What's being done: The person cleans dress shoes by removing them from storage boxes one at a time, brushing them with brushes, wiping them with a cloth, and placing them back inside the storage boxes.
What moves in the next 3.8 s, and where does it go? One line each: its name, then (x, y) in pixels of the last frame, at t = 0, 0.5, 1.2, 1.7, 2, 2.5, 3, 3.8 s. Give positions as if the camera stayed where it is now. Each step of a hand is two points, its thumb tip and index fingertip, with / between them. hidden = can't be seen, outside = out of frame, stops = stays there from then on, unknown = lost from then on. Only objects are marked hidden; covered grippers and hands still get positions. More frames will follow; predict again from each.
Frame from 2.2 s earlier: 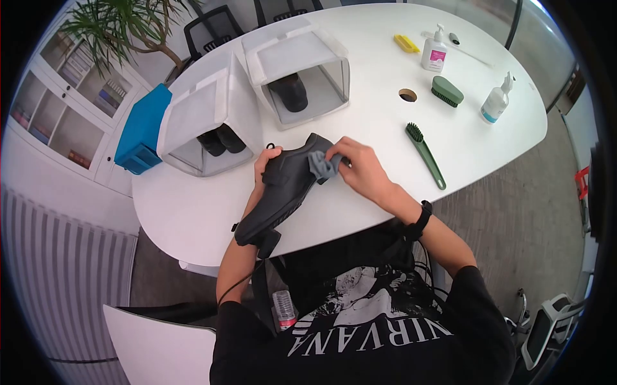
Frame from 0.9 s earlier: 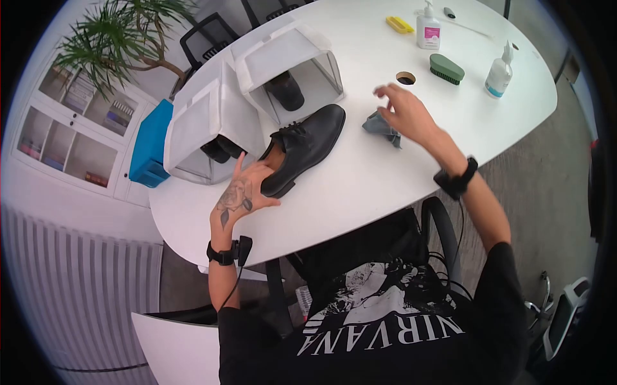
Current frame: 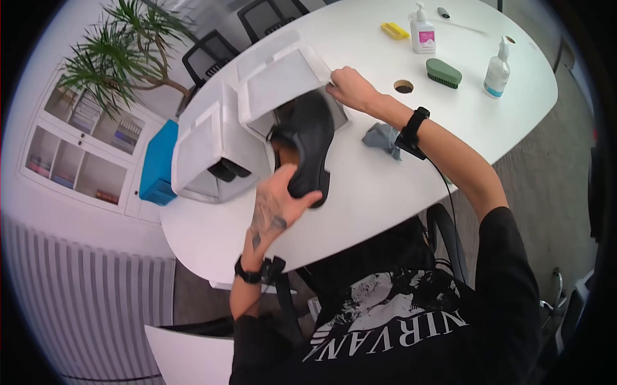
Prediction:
black leather dress shoe: (307, 144) (326, 120) (307, 109) stops
black leather dress shoe: (284, 113) (284, 113) (298, 119) (293, 151) (307, 186) (293, 191) (318, 184) (310, 190)
long-handled green brush: (422, 165) (422, 165) (422, 165) (422, 165) (422, 165) (419, 156) (412, 167) (369, 179)
left hand: (320, 194)/(300, 175) (335, 131)/(320, 111) (303, 127)/(287, 106) (304, 159)/(287, 151) (327, 228)/(315, 222) (310, 219)/(293, 215) (301, 220)/(291, 208) (309, 208)/(291, 208)
right hand: (329, 87)/(338, 86) (331, 99)/(342, 99) (330, 103)/(340, 107) (319, 93)/(326, 97) (342, 100)/(358, 103) (423, 147)/(438, 144) (434, 160)/(438, 168) (391, 173)/(393, 168)

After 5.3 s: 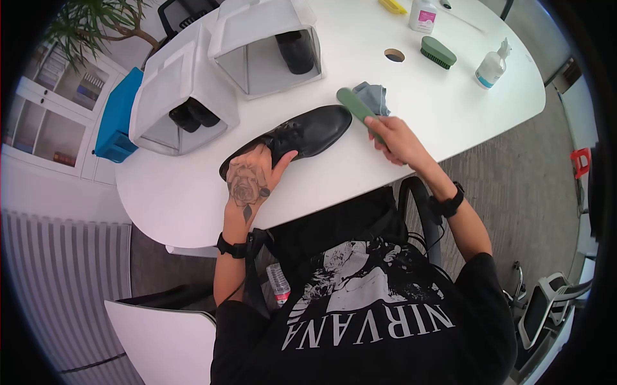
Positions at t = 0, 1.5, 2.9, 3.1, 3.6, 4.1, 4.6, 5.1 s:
black leather dress shoe: (289, 141) (291, 134) (289, 135) (289, 133) (291, 137) (286, 134) (281, 138) (276, 135)
long-handled green brush: (364, 116) (288, 135) (292, 180) (283, 199) (284, 173) (293, 208) (307, 166) (302, 185)
left hand: (295, 155)/(267, 160) (255, 157)/(258, 167) (243, 169)/(265, 171) (239, 167)/(267, 163) (234, 165)/(272, 166) (233, 162)/(273, 164) (241, 165)/(261, 158) (244, 160)/(260, 163)
right hand: (364, 126)/(372, 149) (318, 128)/(333, 154) (318, 170)/(333, 189) (307, 193)/(322, 203) (304, 182)/(321, 203) (313, 195)/(328, 213) (321, 168)/(332, 192) (312, 174)/(328, 196)

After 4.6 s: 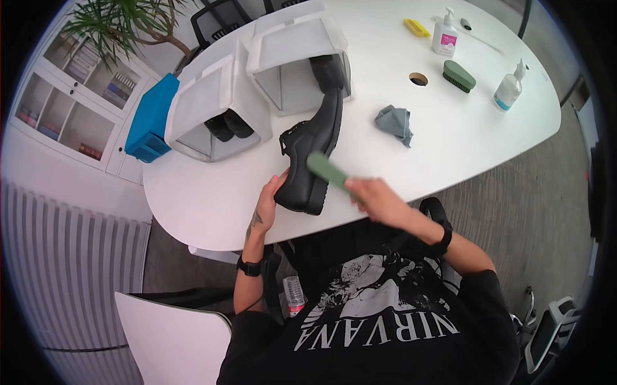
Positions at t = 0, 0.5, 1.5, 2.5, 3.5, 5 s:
black leather dress shoe: (311, 154) (307, 151) (307, 153) (285, 154) (281, 153) (287, 153)
long-handled green brush: (339, 179) (329, 195) (351, 185) (307, 172) (301, 145) (288, 182)
left hand: (272, 176)/(291, 172) (276, 172)/(291, 176) (310, 213)/(287, 161) (278, 196)/(288, 184) (274, 196)/(286, 186) (297, 205)/(290, 188)
right hand: (348, 183)/(356, 207) (340, 189)/(352, 210) (357, 184)/(369, 204) (319, 169)/(329, 192) (311, 143)/(323, 166) (298, 184)/(313, 196)

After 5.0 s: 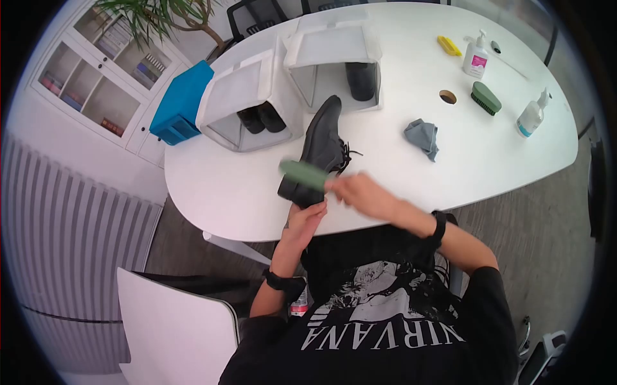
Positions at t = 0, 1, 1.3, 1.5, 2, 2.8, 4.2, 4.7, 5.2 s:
black leather dress shoe: (318, 152) (310, 150) (308, 149) (308, 150) (308, 148) (311, 150) (359, 174) (361, 165) (358, 174)
grey-blue cloth: (421, 137) (421, 137) (421, 137) (421, 137) (421, 137) (421, 137) (421, 137) (408, 136) (380, 153)
long-handled green brush: (318, 180) (347, 182) (345, 182) (347, 156) (335, 134) (317, 155) (473, 140) (473, 146) (473, 146)
left hand: (322, 204)/(317, 186) (304, 191)/(312, 187) (304, 191)/(310, 189) (303, 191)/(311, 189) (298, 189)/(303, 195) (308, 194)/(312, 193) (314, 216)/(340, 210) (352, 204)/(341, 198) (352, 207)/(340, 212)
right hand: (328, 182)/(340, 197) (358, 178)/(365, 202) (356, 177)/(366, 201) (355, 161)/(362, 185) (341, 130)/(349, 154) (320, 162)/(334, 184) (480, 156)/(485, 148) (415, 148)/(409, 130) (396, 156)/(385, 145)

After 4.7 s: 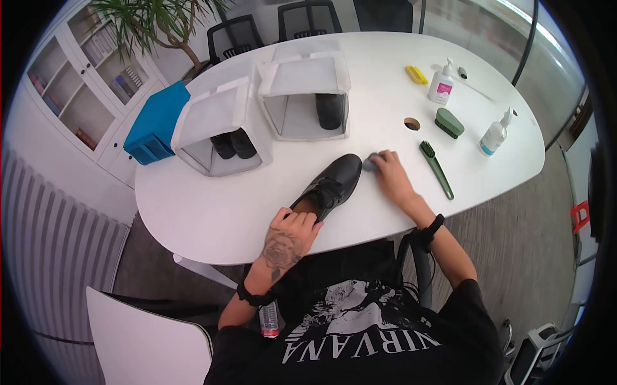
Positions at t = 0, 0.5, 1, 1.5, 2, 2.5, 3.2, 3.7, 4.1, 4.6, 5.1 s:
black leather dress shoe: (328, 191) (325, 199) (325, 200) (330, 198) (329, 197) (318, 196) (309, 194) (308, 189) (301, 192) (301, 189) (304, 197)
grey-blue cloth: (372, 163) (346, 179) (345, 182) (358, 167) (354, 189) (342, 176) (323, 169) (289, 207) (293, 194) (270, 226) (285, 202)
left hand: (320, 227)/(309, 222) (321, 230)/(309, 234) (320, 229)/(309, 235) (321, 228)/(310, 234) (321, 228)/(309, 234) (302, 209)/(292, 214) (286, 205)/(282, 207) (269, 200)/(270, 207) (250, 201)/(270, 209) (239, 202)/(275, 209) (244, 202)/(285, 193)
right hand: (379, 173)/(374, 156) (361, 181)/(350, 171) (361, 187)/(347, 176) (369, 181)/(359, 169) (369, 197)/(358, 187) (351, 191)/(343, 175) (336, 184)/(326, 175) (309, 214)/(298, 207) (312, 214)/(300, 204) (289, 238)/(276, 231) (304, 227)/(291, 216)

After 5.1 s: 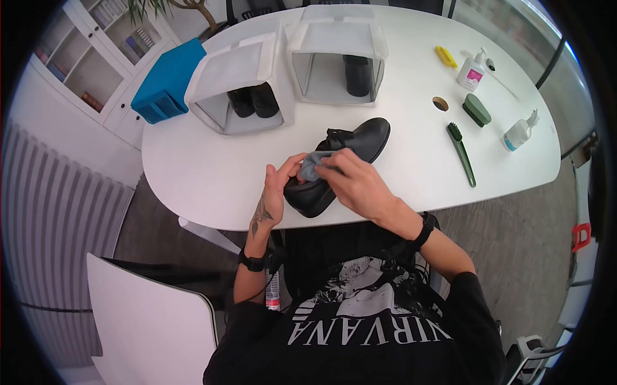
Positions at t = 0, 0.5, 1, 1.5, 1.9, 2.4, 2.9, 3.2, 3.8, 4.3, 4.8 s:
black leather dress shoe: (335, 162) (348, 166) (322, 153) (326, 152) (364, 130) (355, 141) (362, 162) (363, 165) (361, 169) (359, 169) (356, 164)
grey-blue cloth: (312, 166) (302, 216) (382, 167) (399, 160) (402, 154) (393, 159) (375, 150) (362, 174) (363, 181) (371, 179) (390, 142)
left hand: (268, 161)/(313, 156) (280, 169)/(327, 169) (297, 201)/(295, 187) (306, 141)/(309, 127) (375, 112)/(364, 83) (372, 129)/(357, 121) (371, 129)/(349, 136) (380, 134)/(355, 139) (387, 141)/(364, 144) (384, 142)/(364, 146) (370, 129)/(350, 137)
right hand: (330, 195)/(319, 182) (321, 232)/(311, 224) (392, 181)/(386, 168) (408, 175)/(407, 160) (409, 171)/(409, 156) (401, 175)/(400, 161) (385, 168)/(379, 157) (375, 185)/(367, 178) (377, 195)/(368, 186) (381, 186)/(374, 178) (397, 151)/(392, 144)

